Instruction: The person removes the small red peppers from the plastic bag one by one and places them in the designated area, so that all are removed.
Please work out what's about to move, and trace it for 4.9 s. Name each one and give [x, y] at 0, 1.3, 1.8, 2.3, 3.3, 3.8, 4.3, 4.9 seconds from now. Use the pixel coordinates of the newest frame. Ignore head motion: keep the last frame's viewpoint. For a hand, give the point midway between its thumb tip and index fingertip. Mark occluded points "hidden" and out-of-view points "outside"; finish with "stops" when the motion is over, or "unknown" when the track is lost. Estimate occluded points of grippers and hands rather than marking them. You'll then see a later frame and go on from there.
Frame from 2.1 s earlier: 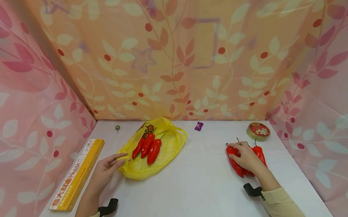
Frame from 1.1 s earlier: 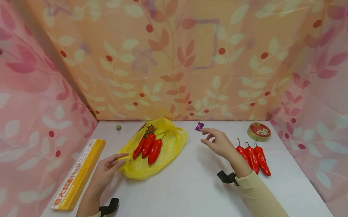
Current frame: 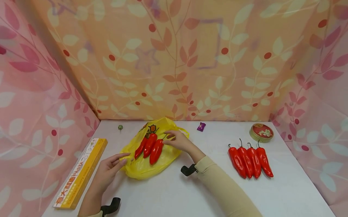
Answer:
red chili pepper: [156, 151] [159, 152] [162, 152] [178, 148] [213, 153] [225, 159] [229, 165] [229, 165]
right hand: [162, 139] [154, 143] [157, 141] [172, 139] [208, 144] [221, 149] [223, 155] [223, 155]

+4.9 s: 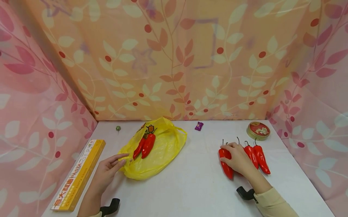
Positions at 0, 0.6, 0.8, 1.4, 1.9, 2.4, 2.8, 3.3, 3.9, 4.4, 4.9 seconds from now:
red chili pepper: [148, 146] [148, 146] [148, 146] [148, 146] [148, 146] [148, 146] [148, 147] [147, 148] [146, 151] [145, 152] [150, 151]
right hand: [220, 153] [208, 141] [199, 139] [178, 135] [164, 133] [154, 133] [148, 134] [147, 138] [147, 142] [147, 142] [147, 140]

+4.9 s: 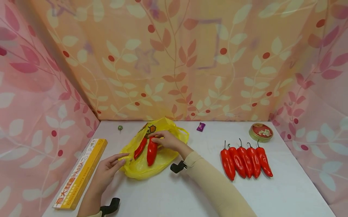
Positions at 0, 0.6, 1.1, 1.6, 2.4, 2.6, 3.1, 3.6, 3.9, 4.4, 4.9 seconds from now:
red chili pepper: [152, 151] [166, 147] [184, 145] [204, 154] [218, 161] stops
right hand: [149, 140] [162, 135] [180, 134] [200, 144] [212, 152] [212, 153] [213, 152] [199, 141] [179, 135] [150, 136] [143, 140]

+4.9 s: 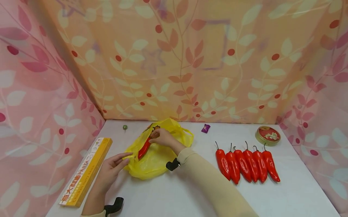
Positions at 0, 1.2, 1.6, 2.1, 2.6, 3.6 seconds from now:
red chili pepper: [145, 148] [158, 148] [157, 151] [148, 150] [148, 152] [176, 147]
right hand: [148, 140] [158, 131] [158, 140] [148, 139] [147, 143] [172, 137]

